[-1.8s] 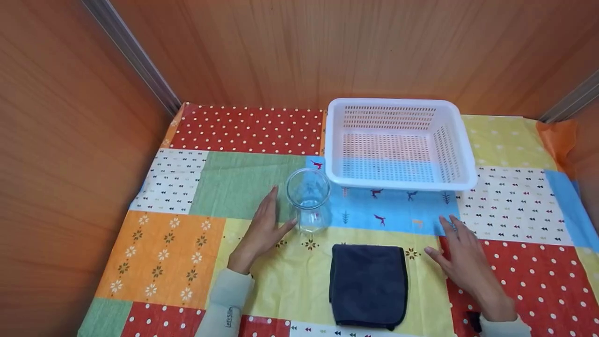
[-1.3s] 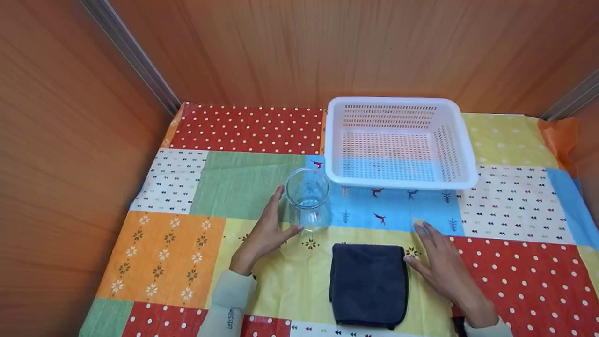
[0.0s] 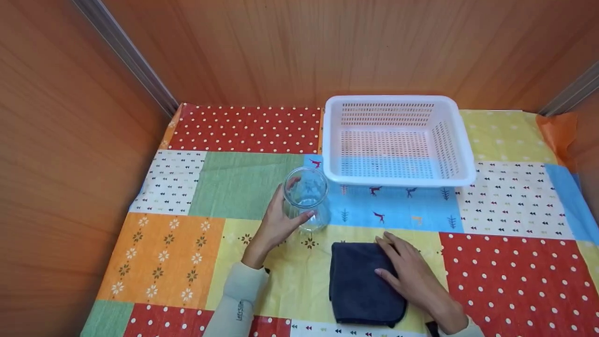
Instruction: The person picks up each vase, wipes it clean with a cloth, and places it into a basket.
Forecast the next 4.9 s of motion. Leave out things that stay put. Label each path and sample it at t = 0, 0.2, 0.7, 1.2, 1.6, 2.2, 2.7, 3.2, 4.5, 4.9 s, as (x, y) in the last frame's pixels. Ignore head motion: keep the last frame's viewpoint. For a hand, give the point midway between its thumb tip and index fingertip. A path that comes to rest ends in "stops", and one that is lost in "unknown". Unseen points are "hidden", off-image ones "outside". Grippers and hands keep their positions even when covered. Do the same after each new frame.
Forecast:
clear glass vase: (307, 199) (307, 199) (307, 199) (307, 199) (307, 199) (306, 199) (306, 199) (306, 200) (320, 210) (330, 215)
dark navy cloth: (366, 284) (366, 284) (366, 284) (366, 284) (366, 284) (361, 284) (361, 283) (364, 273) (372, 248) (375, 244)
left hand: (302, 195) (302, 193) (302, 194) (302, 194) (302, 194) (301, 194) (301, 195) (302, 196) (315, 205) (325, 209)
right hand: (372, 254) (365, 259) (354, 271) (353, 270) (354, 254) (358, 254) (361, 252) (369, 245) (381, 231) (383, 226)

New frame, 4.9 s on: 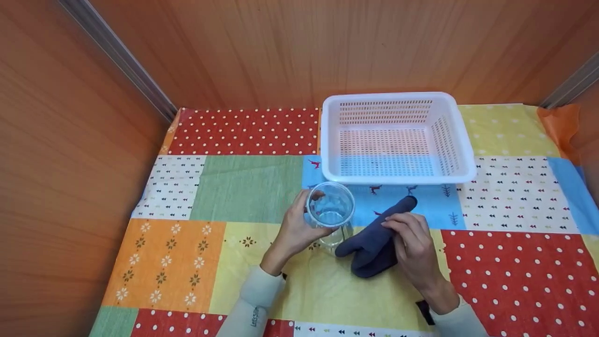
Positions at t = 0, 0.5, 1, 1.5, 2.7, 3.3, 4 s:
clear glass vase: (331, 215) (339, 219) (346, 222) (348, 223) (352, 225) (362, 227) (372, 230)
dark navy cloth: (375, 243) (375, 240) (372, 241) (373, 242) (375, 244) (385, 245) (394, 249)
left hand: (326, 209) (336, 214) (342, 218) (345, 219) (350, 221) (360, 223) (368, 227)
right hand: (384, 225) (380, 221) (375, 219) (375, 218) (374, 225) (385, 226) (396, 228)

